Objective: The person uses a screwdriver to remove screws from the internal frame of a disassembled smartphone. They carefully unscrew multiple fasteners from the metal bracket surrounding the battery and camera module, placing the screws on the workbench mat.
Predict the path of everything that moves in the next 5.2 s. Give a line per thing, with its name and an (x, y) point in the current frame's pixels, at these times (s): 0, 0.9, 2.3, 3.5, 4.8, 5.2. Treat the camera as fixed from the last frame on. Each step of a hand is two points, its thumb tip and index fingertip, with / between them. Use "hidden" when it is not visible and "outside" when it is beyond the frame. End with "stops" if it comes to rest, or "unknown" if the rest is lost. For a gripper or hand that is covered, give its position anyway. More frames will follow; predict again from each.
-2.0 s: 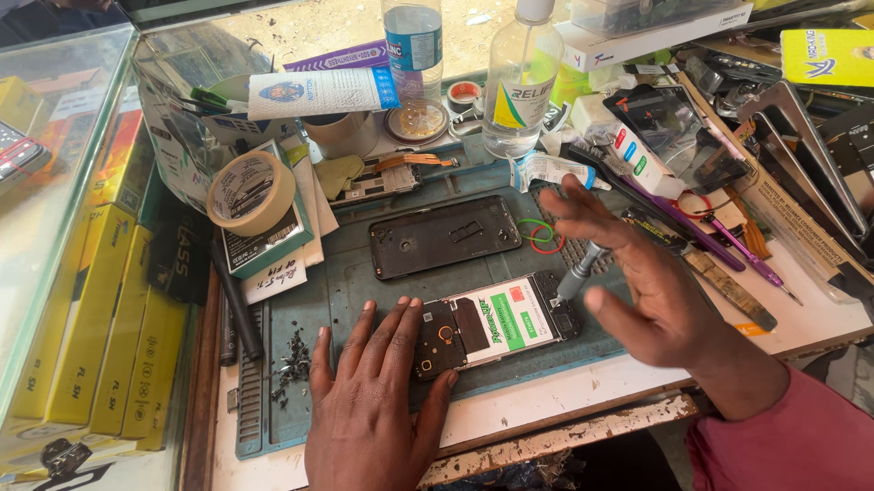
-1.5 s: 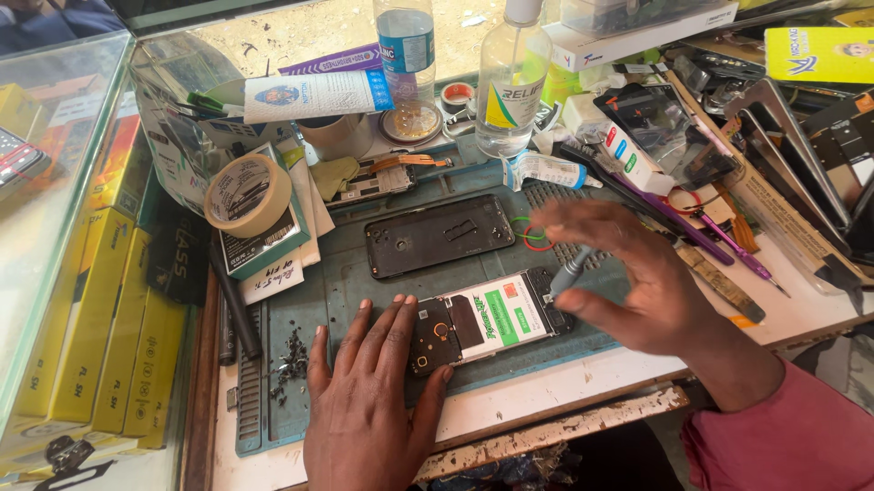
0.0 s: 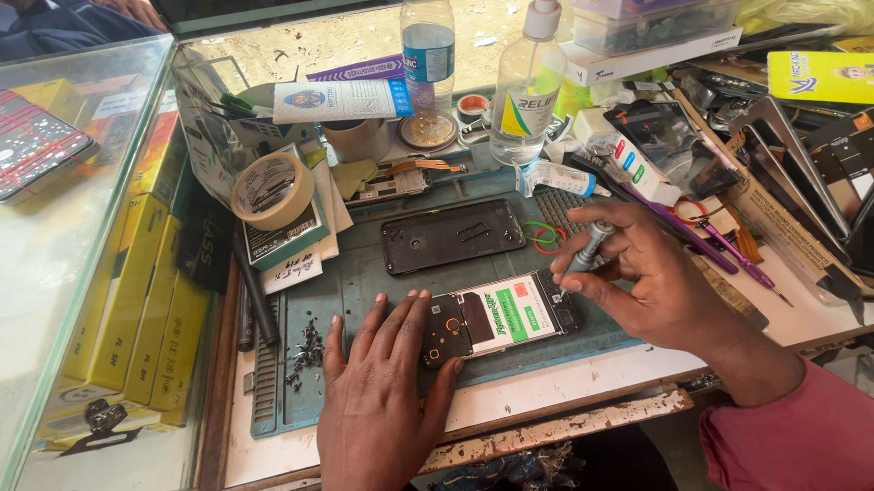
grey precision screwdriver: (586, 255) (578, 263) (576, 218) (604, 282) stops
right hand: (572, 287)/(572, 212) (574, 289)/(564, 219) (571, 243)/(560, 171) (591, 304)/(597, 238) (573, 316)/(601, 254) (596, 309)/(581, 252)

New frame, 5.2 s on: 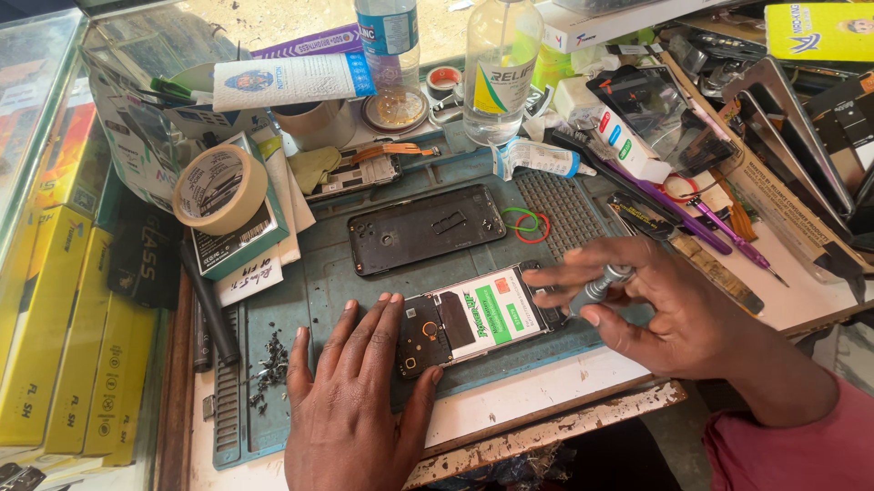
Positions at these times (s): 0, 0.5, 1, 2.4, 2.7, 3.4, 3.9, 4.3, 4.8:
grey precision screwdriver: (595, 289) (590, 291) (586, 283) (587, 287) (590, 279) (593, 279) (590, 280) (596, 270) (523, 153)
right hand: (587, 315)/(568, 253) (569, 334)/(580, 247) (595, 305)/(563, 243) (592, 317)/(564, 249) (583, 296)/(566, 237) (583, 301)/(565, 243) (571, 315)/(566, 224) (595, 300)/(595, 187) (511, 172)/(513, 161)

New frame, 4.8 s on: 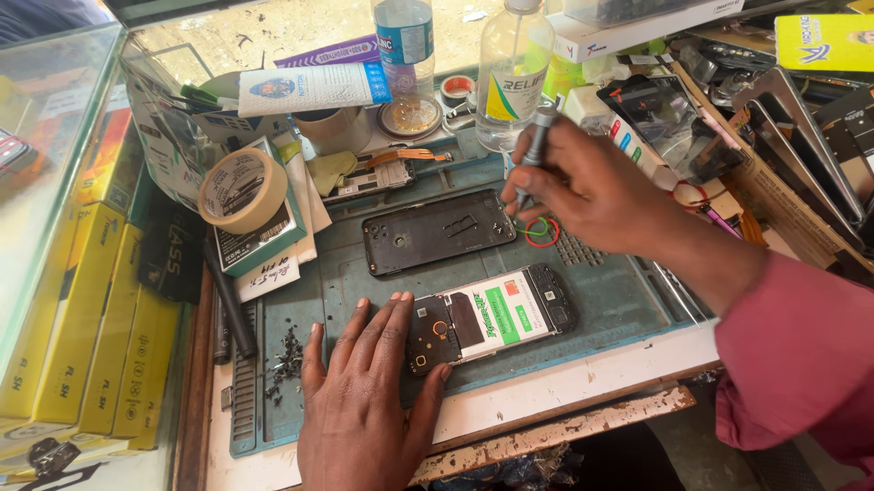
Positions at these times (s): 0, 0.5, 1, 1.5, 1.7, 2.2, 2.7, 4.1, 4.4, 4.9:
grey precision screwdriver: (533, 157) (532, 149) (576, 257) (568, 264) (567, 268) (559, 268) (553, 274) (592, 211) (630, 228) (621, 236)
left hand: (438, 369)/(401, 289) (438, 369)/(400, 288) (440, 369)/(402, 289) (439, 370)/(401, 290) (439, 370)/(401, 288) (438, 370)/(400, 290) (445, 371)/(401, 295) (449, 373)/(415, 294) (530, 360)/(484, 282) (589, 338)/(537, 262)
right hand: (520, 176)/(522, 165) (520, 167)/(519, 165) (560, 326)/(528, 250) (567, 348)/(527, 264) (570, 347)/(535, 265) (572, 348)/(529, 269) (580, 348)/(536, 272) (592, 240)/(590, 228) (607, 243)/(600, 242) (596, 254)/(587, 251)

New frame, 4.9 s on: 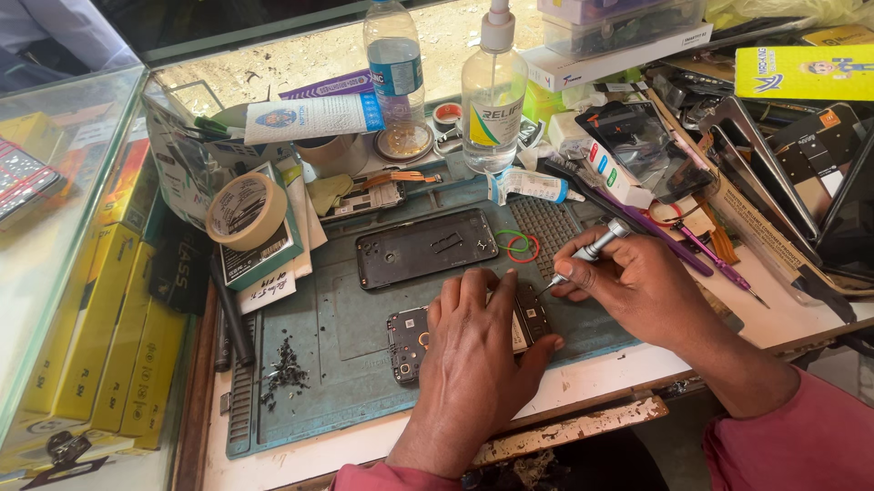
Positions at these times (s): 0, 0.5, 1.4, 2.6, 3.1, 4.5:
grey precision screwdriver: (590, 251) (586, 250) (598, 245) (622, 252) (574, 296) (490, 208)
small black phone speaker cover: (533, 314) (533, 314) (532, 311) (500, 296) (500, 297) hidden
left hand: (556, 346)/(507, 275) (560, 353)/(512, 282) (558, 354)/(518, 275) (486, 298)/(481, 268) (485, 300)/(483, 270) (588, 384)/(569, 382)
right hand: (566, 268)/(560, 265) (564, 265)/(558, 262) (577, 258)/(568, 252) (601, 264)/(581, 265) (568, 304)/(544, 288) (492, 224)/(505, 208)

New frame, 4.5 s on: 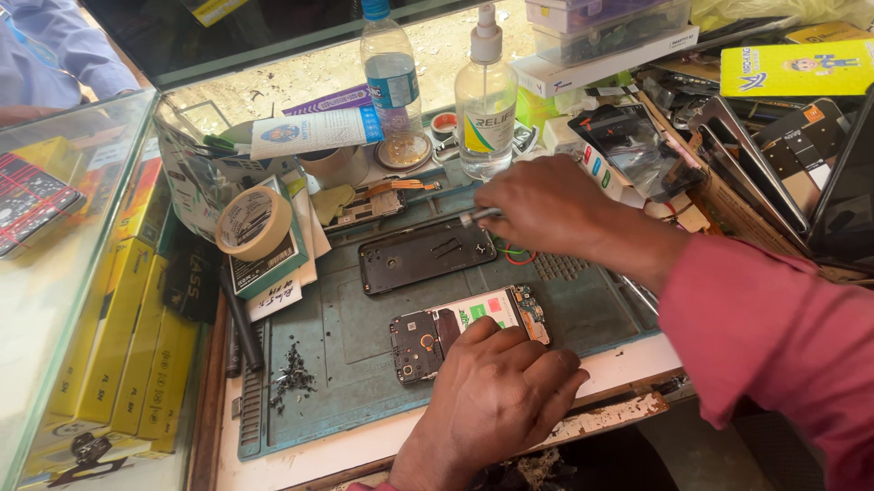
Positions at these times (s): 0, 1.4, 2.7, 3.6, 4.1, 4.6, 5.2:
grey precision screwdriver: (485, 214) (419, 248) (424, 273) (413, 271) (414, 262) (410, 268) (412, 270)
left hand: (580, 378)/(562, 376) (386, 376)/(370, 345) (414, 398)/(391, 355) (410, 397)/(393, 351) stops
right hand: (487, 230)/(500, 213) (431, 276)/(408, 211) (422, 311)/(395, 261) (419, 301)/(376, 259) (419, 288)/(374, 241) (419, 281)/(370, 248) (414, 305)/(375, 247)

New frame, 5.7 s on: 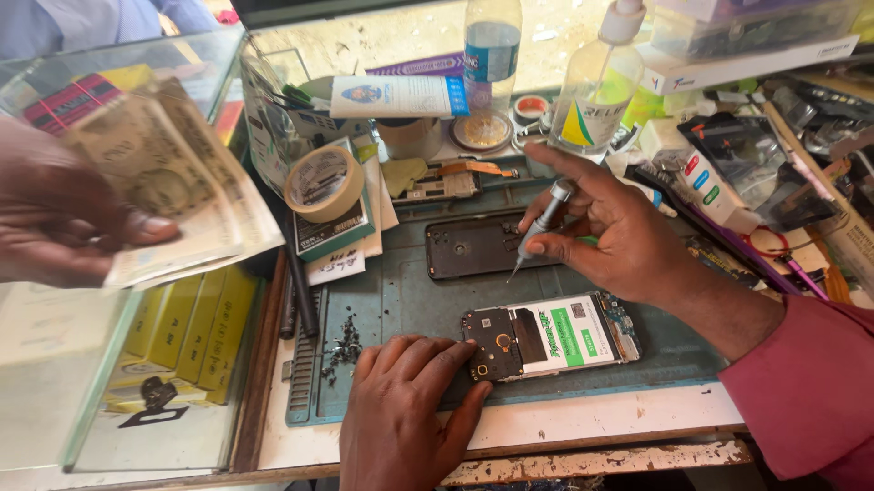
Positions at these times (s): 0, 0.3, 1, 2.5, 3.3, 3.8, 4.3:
grey precision screwdriver: (541, 222) (562, 189) (561, 186) (560, 224) (583, 185) (569, 249) (528, 300)
right hand: (537, 251)/(531, 154) (556, 206)/(550, 165) (554, 208)/(566, 150) (552, 249)/(547, 230) (573, 204)/(565, 190) (566, 289)/(539, 195) (518, 331)/(500, 273)

